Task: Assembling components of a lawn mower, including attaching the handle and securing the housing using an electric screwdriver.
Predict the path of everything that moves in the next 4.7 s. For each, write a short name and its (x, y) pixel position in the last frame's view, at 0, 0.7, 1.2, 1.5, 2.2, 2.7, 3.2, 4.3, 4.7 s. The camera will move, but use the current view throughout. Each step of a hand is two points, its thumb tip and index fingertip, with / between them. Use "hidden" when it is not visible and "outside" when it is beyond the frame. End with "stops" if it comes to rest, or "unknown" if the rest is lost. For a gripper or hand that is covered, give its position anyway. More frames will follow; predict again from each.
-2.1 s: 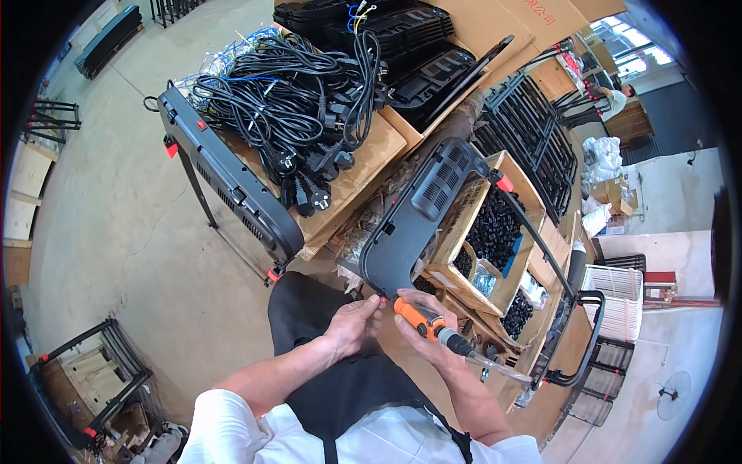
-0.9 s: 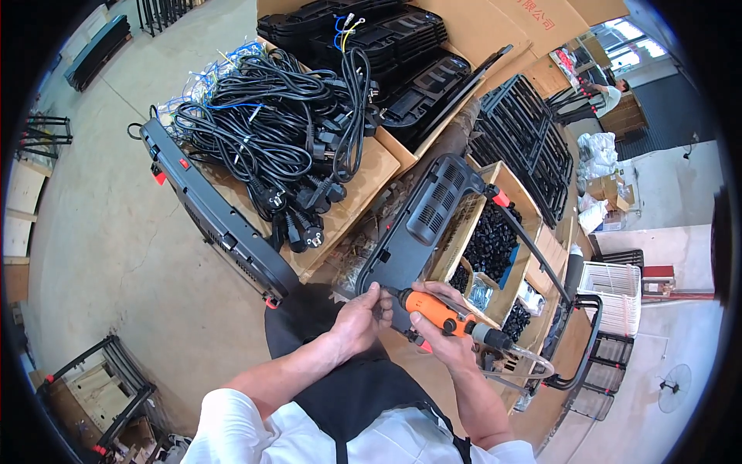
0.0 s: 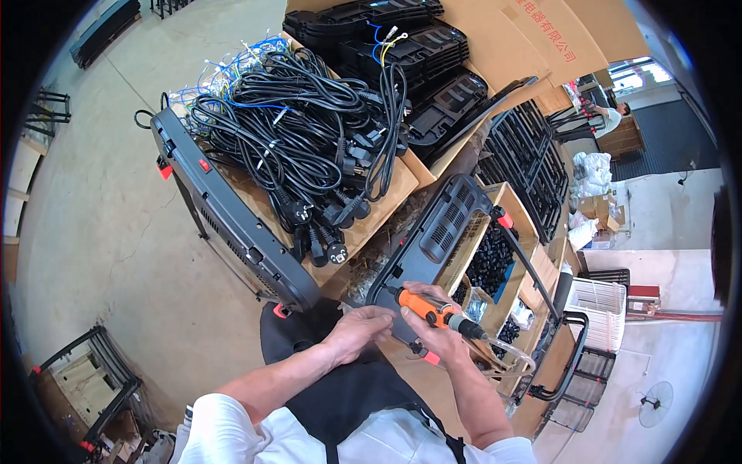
orange electric screwdriver: (429, 310) (514, 292) (539, 261) (545, 250) (529, 207) (524, 207) (536, 212) (514, 183) (511, 181)
left hand: (388, 316)/(394, 317) (420, 270)/(424, 274) (472, 232)/(477, 237) (482, 225)/(487, 232) (481, 232)/(483, 236) (471, 221)/(477, 228) (468, 203)/(476, 207) (468, 220)/(472, 223) (464, 213)/(469, 217)
right hand: (404, 311)/(413, 290) (493, 295)/(507, 267) (526, 261)/(533, 241) (532, 247)/(537, 230) (516, 207)/(519, 195) (511, 209)/(514, 197) (523, 213)/(525, 195) (500, 187)/(503, 176) (497, 186)/(500, 174)

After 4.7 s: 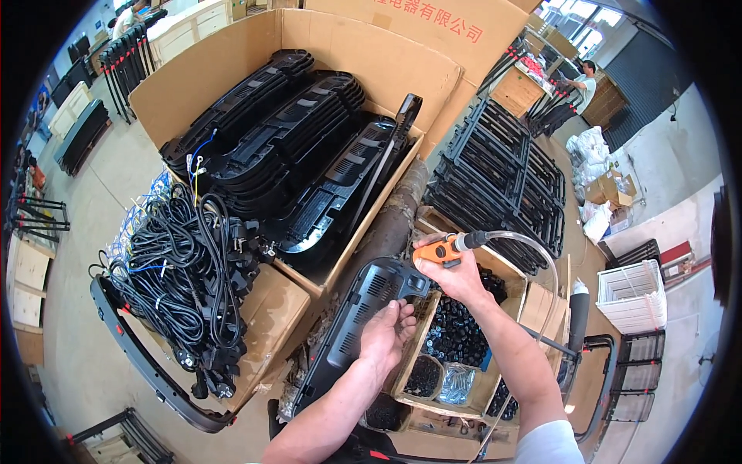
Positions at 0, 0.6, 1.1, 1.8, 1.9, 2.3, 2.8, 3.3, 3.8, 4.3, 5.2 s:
orange electric screwdriver: (439, 249) (443, 286) (408, 269) (396, 268) (399, 270) (492, 387) (527, 434) (519, 412) (496, 376) (484, 349) (484, 349)
small black plastic clip: hidden hidden hidden hidden hidden hidden hidden hidden hidden (428, 374) (412, 397)
left hand: (393, 303)/(404, 303) (370, 287)/(384, 288) (372, 307)/(390, 308) (374, 369)/(385, 368) (370, 370)/(380, 369) (379, 398)/(388, 401) (399, 412)/(388, 406) (434, 341)/(438, 325) (436, 321)/(438, 314) (430, 368)/(434, 364) (409, 400)/(412, 393)
right hand: (418, 264)/(423, 244) (416, 301)/(420, 265) (384, 283)/(388, 250) (373, 285)/(376, 263) (375, 285)/(381, 257) (464, 391)/(486, 358) (514, 434)/(532, 414) (509, 411)/(518, 394) (489, 374)/(496, 362) (439, 383)/(442, 371) (437, 383)/(434, 381)

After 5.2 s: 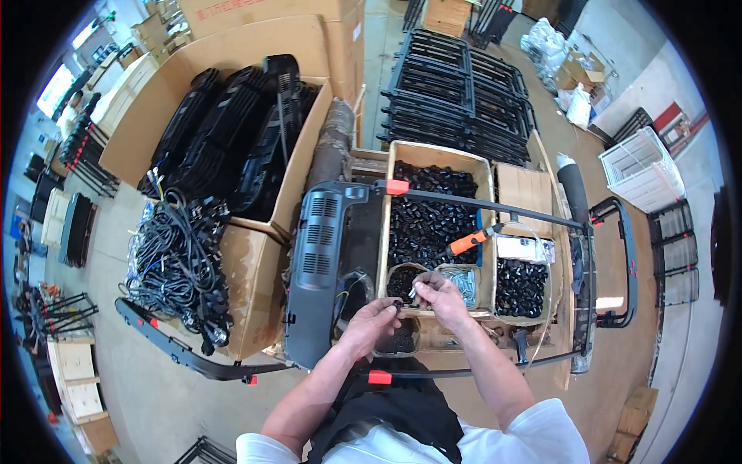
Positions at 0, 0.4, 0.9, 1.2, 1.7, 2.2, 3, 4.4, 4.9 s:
small black plastic clip: (398, 305) (375, 313) (344, 320) (320, 322) hidden hidden hidden hidden hidden
left hand: (393, 308)/(399, 302) (371, 318)/(377, 310) (339, 321)/(350, 320) (316, 329)/(328, 327) (297, 353)/(300, 344) (294, 335)/(300, 324) (308, 311)/(322, 310) (348, 311)/(362, 311) (392, 295)/(401, 298)
right hand: (418, 284)/(416, 283) (380, 304)/(380, 303) (349, 330)/(342, 315) (324, 329)/(322, 318) (304, 321)/(303, 310) (305, 321)/(303, 310) (312, 310)/(312, 298) (417, 285)/(419, 283) (402, 288)/(402, 285)

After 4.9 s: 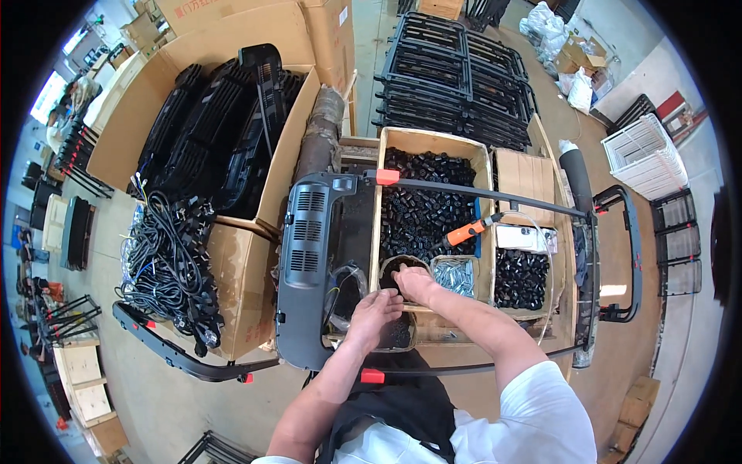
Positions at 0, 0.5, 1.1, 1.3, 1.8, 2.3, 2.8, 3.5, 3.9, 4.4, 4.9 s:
orange electric screwdriver: (466, 232) (466, 232) (465, 230) (452, 226) (460, 231) (375, 244) (332, 218) (296, 190) (287, 183) (287, 194) (298, 228)
left hand: (387, 290)/(396, 292) (390, 262)/(405, 267) (404, 279)/(417, 278) (403, 283)/(414, 279) (364, 266)/(377, 263) (330, 247)/(343, 245) (323, 245)/(339, 240) (333, 270)/(347, 268) (325, 275)/(338, 271) (313, 259)/(324, 257) (295, 247)/(306, 240)
right hand: (399, 280)/(399, 277) (411, 282)/(410, 274) (453, 228)/(462, 227) (436, 230)/(448, 225) (436, 235)/(444, 217) (361, 256)/(372, 222) (323, 228)/(336, 195) (291, 202)/(299, 173) (285, 198)/(290, 175) (283, 207)/(290, 177) (296, 241)/(307, 205)

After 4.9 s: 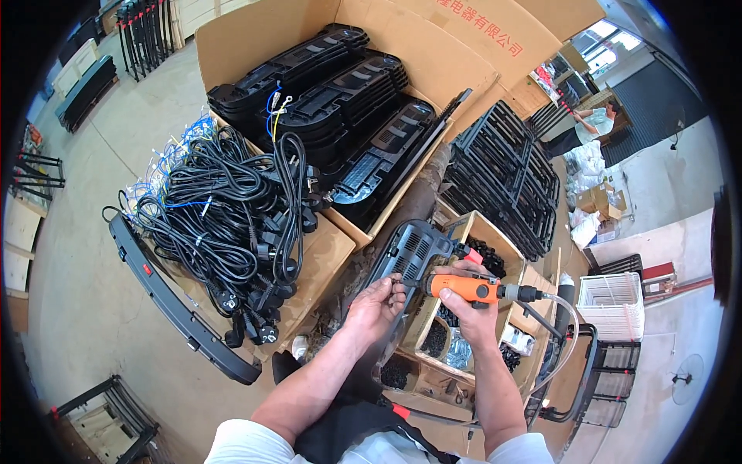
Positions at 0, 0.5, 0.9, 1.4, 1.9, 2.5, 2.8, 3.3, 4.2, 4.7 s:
orange electric screwdriver: (466, 289) (450, 263) (435, 253) (446, 307) (437, 353) (410, 346) (400, 344) (406, 344) (419, 382) (398, 369)
left hand: (386, 278)/(397, 278) (399, 309)/(411, 312) (393, 325)/(401, 328) (363, 319)/(376, 323) (362, 322)/(375, 323) (372, 357)/(383, 358) (369, 360)/(378, 369) (361, 360)/(373, 365) (347, 347)/(361, 348) (346, 347)/(355, 341)
right hand: (443, 292)/(457, 266) (427, 267)/(443, 243) (410, 259)/(419, 246) (419, 313)/(435, 282) (412, 361)/(429, 332) (385, 354)/(399, 326) (375, 351)/(384, 328) (378, 354)/(390, 325) (394, 390)/(407, 363) (374, 375)/(385, 350)

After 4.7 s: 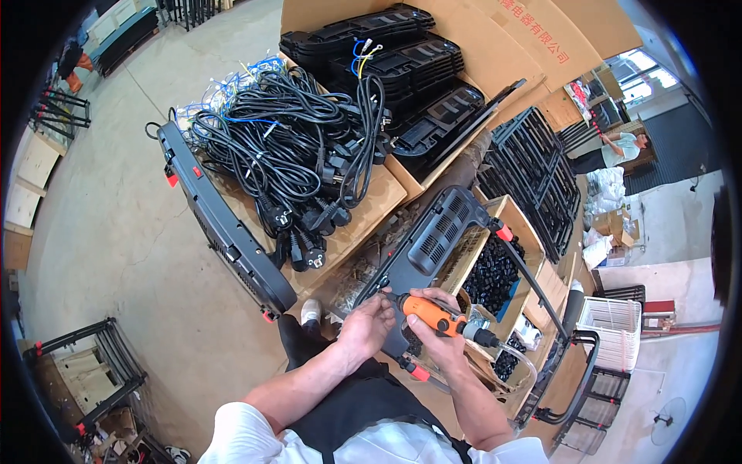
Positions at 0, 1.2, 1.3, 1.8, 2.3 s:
orange electric screwdriver: (435, 317) (500, 445) (487, 459) (427, 378) (470, 368)
left hand: (379, 295)/(388, 291) (469, 296)/(471, 297) (469, 292)/(470, 289) (430, 377)/(410, 367) (426, 367)/(404, 365)
right hand: (411, 320)/(426, 294) (491, 444)/(505, 433) (481, 456)/(493, 448) (434, 383)/(430, 379) (470, 386)/(460, 385)

